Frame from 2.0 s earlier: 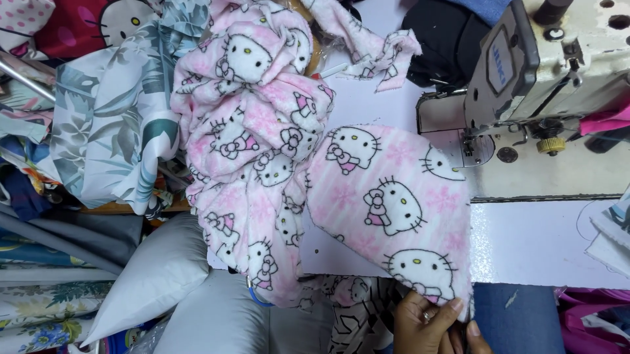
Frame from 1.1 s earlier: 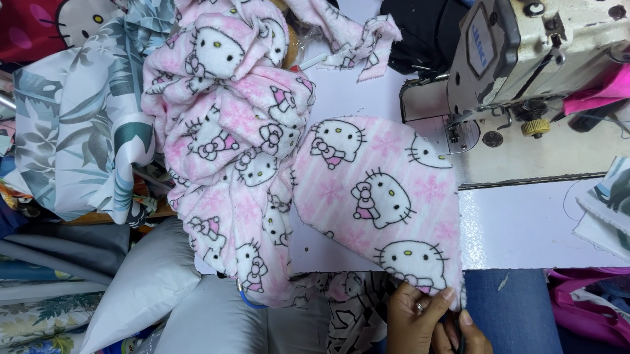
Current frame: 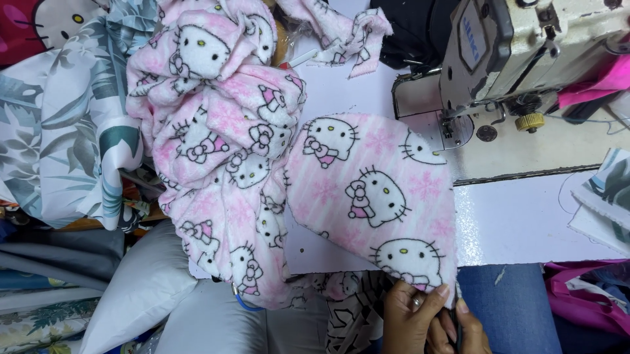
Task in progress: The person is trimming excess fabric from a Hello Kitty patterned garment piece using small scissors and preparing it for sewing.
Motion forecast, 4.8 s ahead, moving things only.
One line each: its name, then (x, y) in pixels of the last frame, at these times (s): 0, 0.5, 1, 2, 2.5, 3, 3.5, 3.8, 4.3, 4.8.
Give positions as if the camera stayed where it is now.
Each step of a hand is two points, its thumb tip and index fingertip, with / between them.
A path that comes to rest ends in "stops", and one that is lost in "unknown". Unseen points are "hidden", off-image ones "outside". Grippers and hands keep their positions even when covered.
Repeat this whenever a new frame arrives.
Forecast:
small dark thread scissors: (459, 313) (462, 320) (461, 323) (463, 319) (466, 324) (461, 316) (458, 317) (460, 317) (458, 306) (455, 310)
left hand: (449, 287)/(444, 286) (446, 279)/(441, 288) (446, 285)/(438, 290) (449, 287)/(444, 284) (438, 282)/(431, 294) (429, 268)/(432, 287) (433, 271)/(440, 276) (430, 271)/(438, 273) (433, 272)/(427, 306) (413, 312)/(420, 301)
right hand: (435, 308)/(458, 304) (476, 310)/(440, 333) (469, 318)/(454, 345) (468, 313)/(454, 342) (472, 317)/(463, 353) (467, 308)/(454, 340) (462, 306)/(453, 346) (466, 310)/(452, 344) (463, 299)/(452, 338) (464, 306)/(442, 331)

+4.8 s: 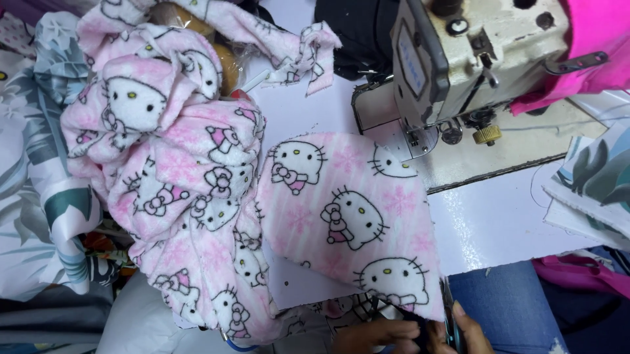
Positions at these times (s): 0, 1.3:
left hand: (405, 331)/(411, 318) (414, 281)/(435, 266)
right hand: (457, 305)/(440, 334) (449, 306)/(446, 312)

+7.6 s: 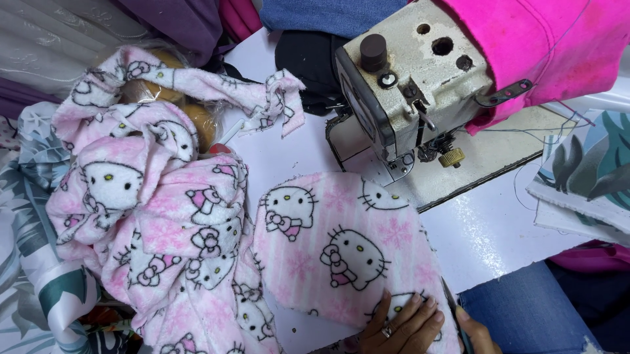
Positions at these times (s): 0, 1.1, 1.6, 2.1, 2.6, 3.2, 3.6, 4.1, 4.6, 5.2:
cut pink Hello Kitty fleece piece: (352, 258) (356, 261) (355, 264) (356, 264) (356, 264) (357, 265) stops
left hand: (440, 333)/(441, 317) (438, 352)/(444, 328) outside/(443, 332) outside/(443, 333) outside/(435, 332) (440, 350)/(442, 336) outside/(444, 337) (443, 352)/(444, 340) stops

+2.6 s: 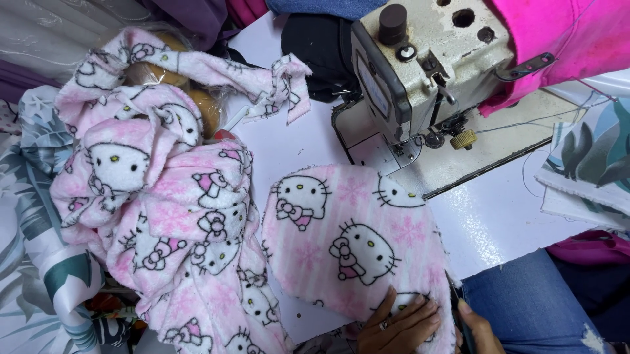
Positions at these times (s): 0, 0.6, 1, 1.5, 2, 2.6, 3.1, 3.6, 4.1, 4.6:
small dark thread scissors: (458, 305) (457, 292) (458, 293) (458, 291) (458, 292) (455, 289) (459, 295) (455, 293) stops
left hand: (431, 353)/(440, 320) (444, 337)/(446, 324) (443, 345)/(448, 325) (448, 339)/(448, 327) (447, 342)/(448, 328) (445, 343)/(448, 330) (448, 342)/(449, 329) (443, 343)/(447, 330) (443, 348)/(449, 333) outside/(450, 334)
right hand: (449, 332)/(458, 306) (454, 288)/(440, 301) (455, 291)/(443, 308) (453, 299)/(451, 309) (456, 290)/(456, 320) (453, 288)/(449, 314) (438, 341)/(458, 294) (455, 294)/(454, 320) (456, 289)/(468, 330) (454, 290)/(469, 328)

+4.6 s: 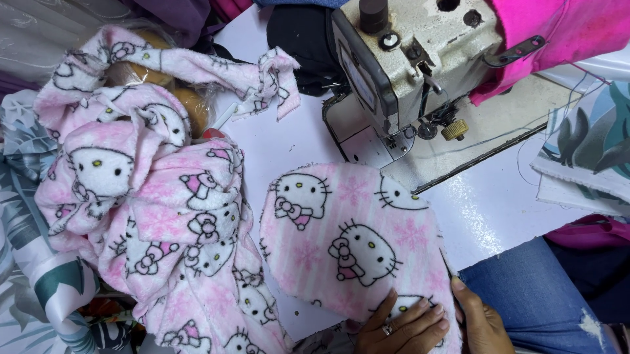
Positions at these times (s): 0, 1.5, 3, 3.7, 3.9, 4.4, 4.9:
left hand: (437, 347)/(445, 326) (401, 345)/(411, 315) outside/(442, 331) outside/(441, 332) outside/(440, 333) outside/(440, 334) outside/(441, 339)
right hand: (451, 280)/(466, 317) (465, 286)/(469, 330) (458, 271)/(460, 312) (461, 273)/(469, 315) (460, 274)/(468, 316) (459, 275)/(468, 318) (456, 271)/(466, 317)

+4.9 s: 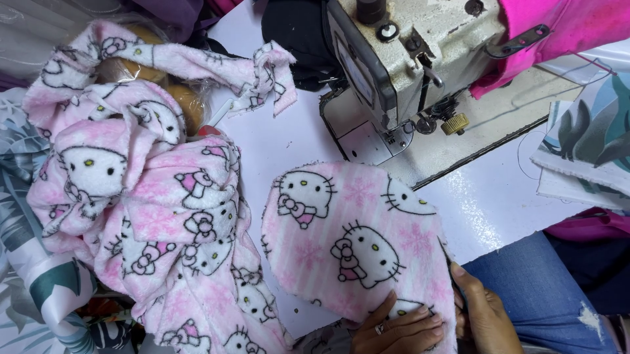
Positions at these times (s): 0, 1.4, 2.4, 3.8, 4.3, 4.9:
cut pink Hello Kitty fleece piece: (363, 253) (366, 257) (355, 250) (348, 218) (361, 233) (359, 238)
small dark thread scissors: (453, 271) (450, 268) (532, 290) (542, 236) (439, 249) (416, 249)
left hand: outside/(440, 332) outside/(438, 339) (351, 260)/(305, 221) (387, 246)/(368, 183) (317, 350)/(315, 341) (396, 311)/(394, 350)
right hand: (455, 264)/(465, 310) (454, 264)/(465, 307) (523, 293)/(539, 317) (554, 233)/(552, 268) (438, 235)/(466, 271) (400, 240)/(447, 266)

